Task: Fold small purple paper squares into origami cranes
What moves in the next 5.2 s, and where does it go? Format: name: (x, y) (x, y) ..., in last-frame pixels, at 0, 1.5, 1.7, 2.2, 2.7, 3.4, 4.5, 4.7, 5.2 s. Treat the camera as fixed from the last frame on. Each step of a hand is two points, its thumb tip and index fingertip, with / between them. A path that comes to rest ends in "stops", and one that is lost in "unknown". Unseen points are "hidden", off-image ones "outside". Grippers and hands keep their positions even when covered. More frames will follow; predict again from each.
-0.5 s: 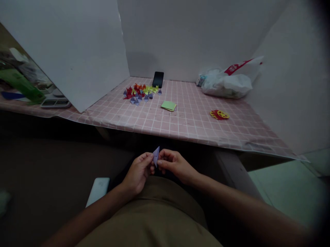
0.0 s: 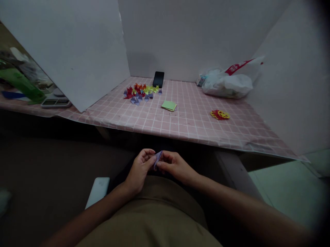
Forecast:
folded purple paper: (157, 158) (158, 157) (158, 157) (159, 159) (159, 156) (161, 156) (165, 162) (165, 162) (160, 160)
left hand: (158, 156)/(155, 154) (157, 160)/(159, 164) (158, 160)/(159, 165) (155, 159)/(157, 164) (159, 158)/(159, 151) (157, 156)/(160, 157) (161, 156)/(160, 159) (161, 156)/(159, 161) (157, 155)/(155, 160)
right hand: (155, 164)/(157, 166) (156, 160)/(161, 165) (158, 160)/(161, 165) (162, 159)/(165, 166) (162, 159)/(165, 168) (166, 158)/(162, 152) (168, 159)/(163, 162) (167, 159)/(163, 162) (166, 158)/(160, 153)

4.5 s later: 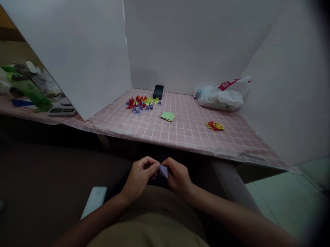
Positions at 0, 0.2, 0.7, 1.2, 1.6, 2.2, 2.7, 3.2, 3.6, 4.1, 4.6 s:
folded purple paper: (163, 170) (163, 171) (159, 169) (159, 168) (159, 168) (156, 162) (157, 163) (157, 164) (156, 163) (157, 164) (156, 167)
right hand: (166, 167)/(162, 170) (166, 167)/(162, 171) (165, 167)/(159, 161) (164, 165)/(159, 161) (162, 162)/(161, 162) (161, 161)/(161, 165) (162, 161)/(162, 166) (162, 161)/(161, 166) (161, 163)/(161, 165) (162, 163)/(162, 166) (161, 165)/(160, 168)

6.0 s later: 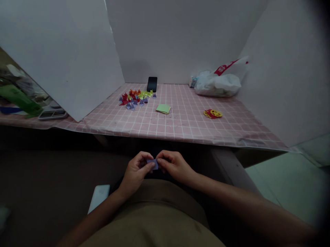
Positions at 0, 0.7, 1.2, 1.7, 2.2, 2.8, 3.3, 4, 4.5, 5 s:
left hand: (156, 163)/(152, 160) (155, 164)/(152, 163) (155, 165)/(151, 164) (155, 165)/(151, 165) (156, 167)/(152, 161) (151, 162)/(149, 158) (158, 168)/(153, 175) (153, 161)/(150, 170) (153, 161)/(153, 167) (156, 164)/(154, 173)
right hand: (157, 161)/(156, 164) (156, 162)/(156, 166) (156, 163)/(155, 166) (157, 164)/(155, 169) (155, 164)/(157, 170) (155, 163)/(158, 170) (155, 163)/(159, 168) (152, 165)/(158, 171) (155, 162)/(160, 168) (154, 160)/(160, 166)

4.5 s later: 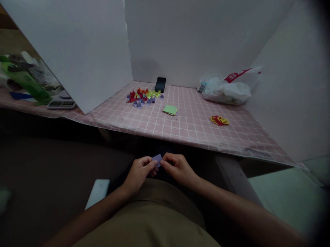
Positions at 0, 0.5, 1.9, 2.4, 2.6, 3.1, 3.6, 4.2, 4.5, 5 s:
folded purple paper: (157, 161) (160, 163) (163, 169) (159, 161) (158, 161) (161, 166) (159, 162) (160, 162) (161, 157) (168, 136)
left hand: (158, 161)/(157, 167) (161, 164)/(157, 172) (163, 166)/(156, 174) (158, 161)/(157, 166) (157, 160)/(155, 164) (160, 163)/(160, 167) (156, 158)/(157, 162) (159, 158)/(157, 166) (159, 153)/(155, 161) (168, 137)/(165, 145)
right hand: (160, 161)/(165, 169) (160, 160)/(165, 166) (159, 159)/(163, 166) (160, 157)/(164, 162) (160, 158)/(164, 162) (161, 159)/(163, 165) (161, 159)/(164, 162) (161, 159)/(167, 165) (163, 155)/(168, 161) (170, 138)/(172, 143)

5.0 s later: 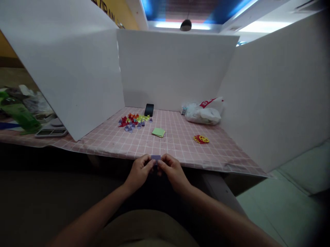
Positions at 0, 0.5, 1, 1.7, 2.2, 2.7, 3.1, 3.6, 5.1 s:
folded purple paper: (156, 158) (156, 142) (156, 141) (156, 142) stops
left hand: (156, 160)/(154, 168) (157, 145)/(154, 147) (156, 143)/(153, 143) (155, 144)/(152, 141) (155, 144)/(153, 142) (155, 144)/(155, 142) (155, 145)/(157, 141) (154, 141)/(154, 141) (155, 143)/(154, 144)
right hand: (157, 161)/(161, 165) (156, 142)/(158, 144) (157, 143)/(159, 144) (157, 142)/(160, 144) (157, 142)/(157, 142) (158, 143)/(158, 142) (158, 141)/(158, 141) (155, 142)/(156, 141) (155, 143)/(156, 144)

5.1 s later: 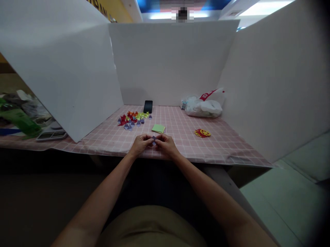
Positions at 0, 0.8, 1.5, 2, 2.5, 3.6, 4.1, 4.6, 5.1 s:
right hand: (154, 140)/(156, 141) (156, 140)/(156, 141) (157, 137)/(159, 140) (156, 140)/(157, 139) (159, 140)/(158, 138) (156, 137)/(157, 141) (157, 135)/(158, 142) (158, 134)/(158, 141) (155, 138)/(157, 142)

